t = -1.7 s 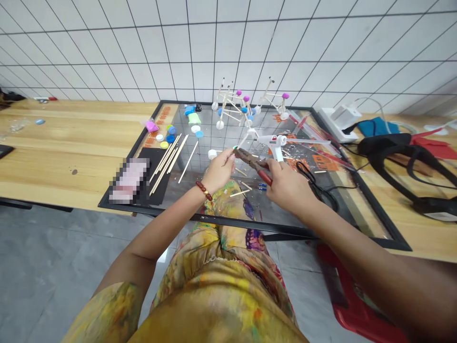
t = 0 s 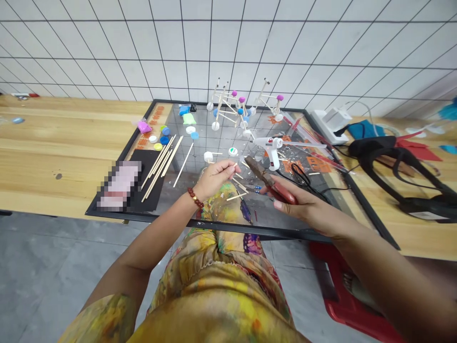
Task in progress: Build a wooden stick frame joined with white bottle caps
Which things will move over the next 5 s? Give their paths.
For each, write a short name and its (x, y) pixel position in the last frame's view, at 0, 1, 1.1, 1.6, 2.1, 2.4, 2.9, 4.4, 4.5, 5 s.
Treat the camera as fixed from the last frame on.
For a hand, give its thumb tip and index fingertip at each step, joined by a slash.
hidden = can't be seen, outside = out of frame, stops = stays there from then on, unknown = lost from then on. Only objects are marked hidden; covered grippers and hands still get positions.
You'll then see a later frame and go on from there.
red-handled pliers: (270, 182) (264, 191) (263, 190) (257, 187) (257, 189) (255, 190) (258, 198) (255, 191) stops
left hand: (240, 166)/(239, 173) (243, 170)/(239, 180) (242, 169)/(239, 180) (237, 168)/(237, 177) (236, 168)/(237, 178) (235, 171)/(233, 181) (241, 170)/(237, 181) stops
right hand: (268, 203)/(258, 178) (264, 208)/(253, 186) (264, 207)/(252, 185) (258, 205)/(250, 181) (258, 206)/(249, 182) (253, 210)/(247, 184) (259, 211)/(247, 191) (253, 208)/(245, 188) (256, 208)/(247, 187) (256, 212)/(247, 186)

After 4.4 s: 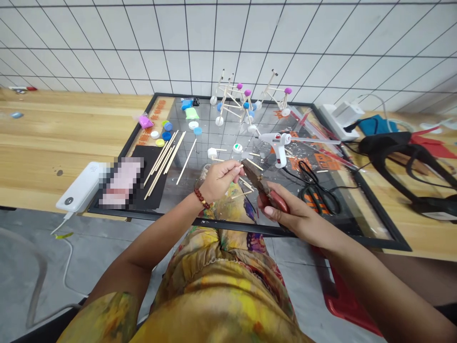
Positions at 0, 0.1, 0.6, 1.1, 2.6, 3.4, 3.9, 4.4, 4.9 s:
red-handled pliers: (264, 190) (265, 190) (264, 191) (267, 195) (339, 180) (334, 187) stops
short wooden stick: (238, 169) (238, 168) (238, 171) (240, 171) (215, 157) stops
white hot glue gun: (277, 144) (277, 144) (277, 144) (277, 144) (277, 144) (287, 142) (288, 135) (285, 139) (283, 143)
left hand: (245, 166)/(241, 178) (246, 165)/(242, 178) (246, 169)/(242, 181) (250, 171)/(243, 182) (212, 139)/(216, 152) (218, 142)/(220, 151) (221, 144)/(221, 153) (219, 144)/(220, 152) (217, 144)/(220, 150)
right hand: (260, 206)/(251, 185) (263, 207)/(253, 184) (263, 211)/(253, 184) (265, 212)/(253, 188) (327, 191)/(335, 188) (318, 152)/(320, 160) (287, 140)/(290, 150) unknown

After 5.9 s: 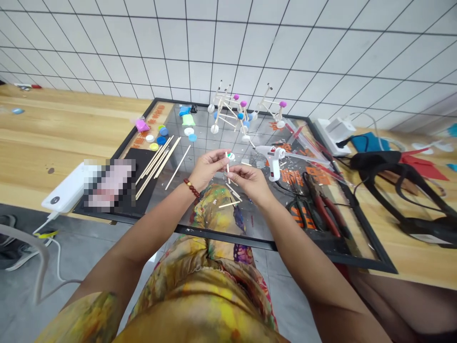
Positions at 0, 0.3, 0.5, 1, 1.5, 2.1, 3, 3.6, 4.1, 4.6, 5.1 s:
short wooden stick: (228, 168) (229, 155) (233, 126) (229, 123) (228, 118) (228, 118) (227, 118) (227, 118) (225, 123) (226, 155) (228, 158)
left hand: (234, 159)/(230, 153) (227, 152)/(222, 148) (223, 153)/(220, 149) (224, 155)/(222, 153) (227, 157)/(225, 155) (227, 158)/(226, 156) (227, 160)/(226, 157) (228, 160)/(227, 158) (225, 154)/(225, 150) (229, 158)/(235, 154) (234, 157)/(235, 160)
right hand: (225, 175)/(226, 174) (233, 159)/(233, 161) (238, 134)/(239, 134) (234, 118)/(239, 122) (237, 116)/(237, 118) (237, 115)/(237, 119) unknown

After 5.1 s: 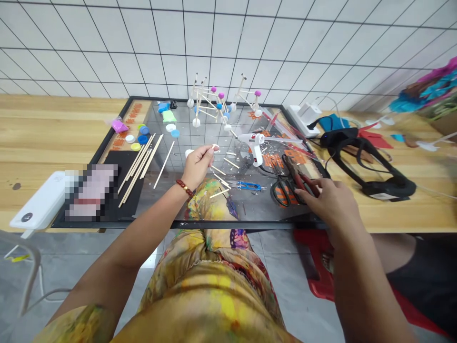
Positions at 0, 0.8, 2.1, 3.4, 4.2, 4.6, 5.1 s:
red-handled pliers: (299, 178) (288, 182) (249, 178) (251, 180) (246, 180) (242, 180) (243, 181)
short wooden stick: (211, 150) (212, 150) (222, 161) (222, 166) (214, 155) (219, 158) (219, 162)
left hand: (217, 147)/(219, 151) (220, 148)/(220, 155) (227, 158)/(228, 169) (231, 166)/(228, 176) (216, 152)/(219, 160) (221, 157)/(222, 166) (222, 161)/(224, 169)
right hand: (296, 190)/(307, 191) (277, 207)/(272, 197) (247, 200)/(240, 194) (248, 197)/(254, 195) (255, 201)/(241, 184) (247, 205)/(244, 181) (247, 204)/(245, 183)

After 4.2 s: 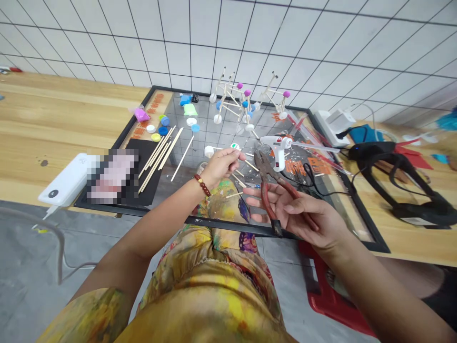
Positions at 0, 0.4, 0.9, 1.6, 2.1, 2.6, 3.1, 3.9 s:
red-handled pliers: (273, 184) (266, 183) (266, 184) (265, 185) (263, 182) (264, 182) (278, 188) (272, 186)
short wooden stick: (237, 153) (241, 158) (241, 162) (239, 167) (238, 168) (239, 166) (248, 161) (246, 166)
left hand: (239, 151)/(242, 160) (243, 156)/(244, 166) (243, 161)/(245, 170) (243, 165)/(244, 175) (239, 167)/(242, 174) (240, 167)/(243, 173) (252, 160)/(249, 170) (249, 166)/(250, 176)
right hand: (281, 208)/(264, 188) (267, 209)/(266, 185) (268, 209)/(267, 186) (265, 202)/(264, 195) (271, 196)/(265, 191) (272, 197)/(266, 193) (277, 212)/(270, 201) (266, 204)/(262, 190)

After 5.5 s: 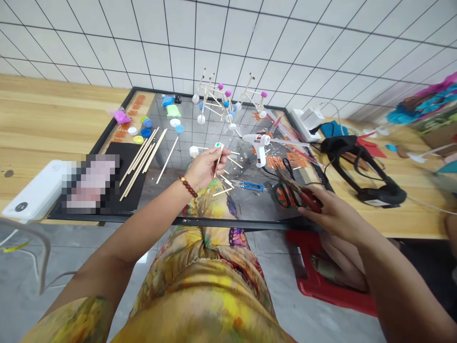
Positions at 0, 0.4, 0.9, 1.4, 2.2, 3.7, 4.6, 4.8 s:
red-handled pliers: (299, 191) (310, 185) stops
short wooden stick: (218, 163) (216, 151) (216, 155) (218, 151) (222, 154) (225, 161) stops
small blue snips: (249, 186) (249, 186) (250, 184) (243, 150) (237, 156) stops
left hand: (227, 148)/(228, 155) (217, 148)/(221, 149) (224, 149)/(224, 153) (225, 150)/(225, 155) (225, 156)/(224, 161) (231, 161)/(224, 171) (225, 162)/(223, 168) (226, 162)/(218, 172)
right hand: (297, 206)/(297, 193) (302, 193)/(310, 187) (250, 189)/(250, 184) (238, 155)/(242, 143) (230, 162)/(226, 161) (232, 166)/(229, 173) (229, 164)/(233, 174) (228, 164)/(230, 173)

